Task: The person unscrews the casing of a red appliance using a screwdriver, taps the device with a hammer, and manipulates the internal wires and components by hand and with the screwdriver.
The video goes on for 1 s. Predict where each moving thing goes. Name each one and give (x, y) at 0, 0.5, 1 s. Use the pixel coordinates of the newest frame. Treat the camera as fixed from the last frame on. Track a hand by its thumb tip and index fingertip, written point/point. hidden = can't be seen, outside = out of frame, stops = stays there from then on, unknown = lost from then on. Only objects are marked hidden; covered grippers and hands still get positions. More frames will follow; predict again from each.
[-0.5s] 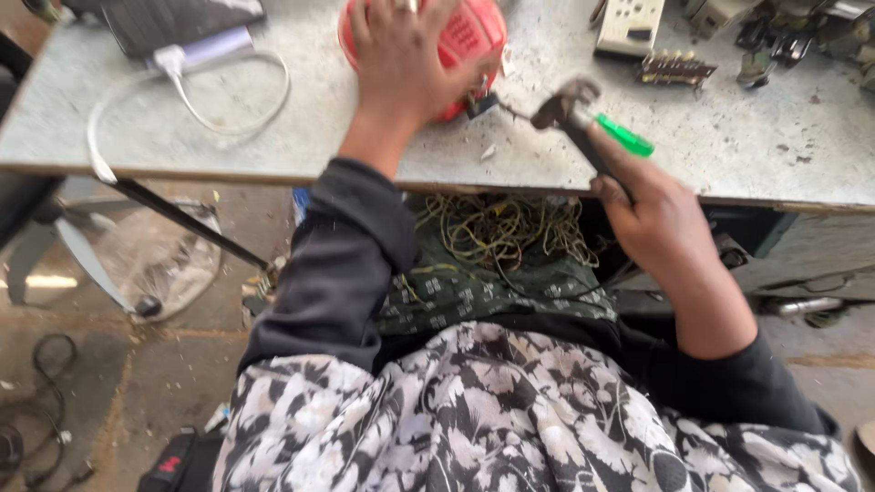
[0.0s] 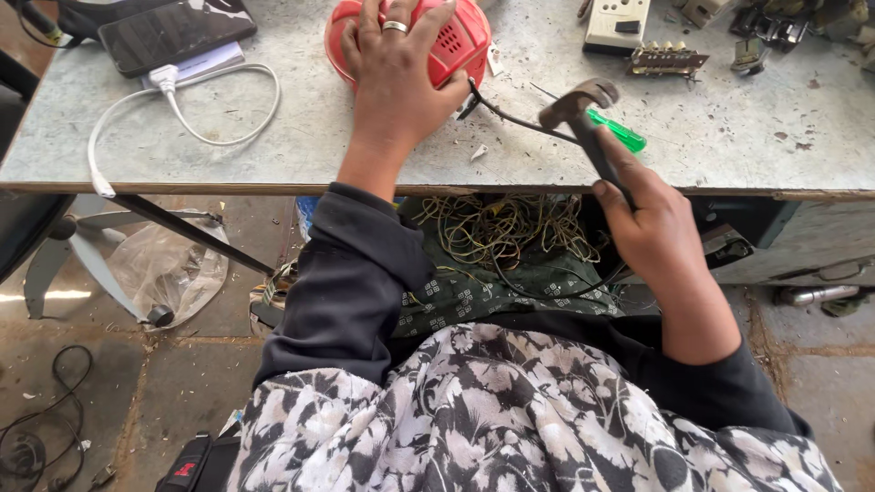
claw hammer with black handle: (592, 139) (710, 113) (729, 145)
left hand: (464, 78)/(444, 7) (344, 39)/(339, 1) (322, 38)/(322, 21)
right hand: (599, 188)/(608, 130) (695, 154)/(733, 98) (712, 151)/(727, 130)

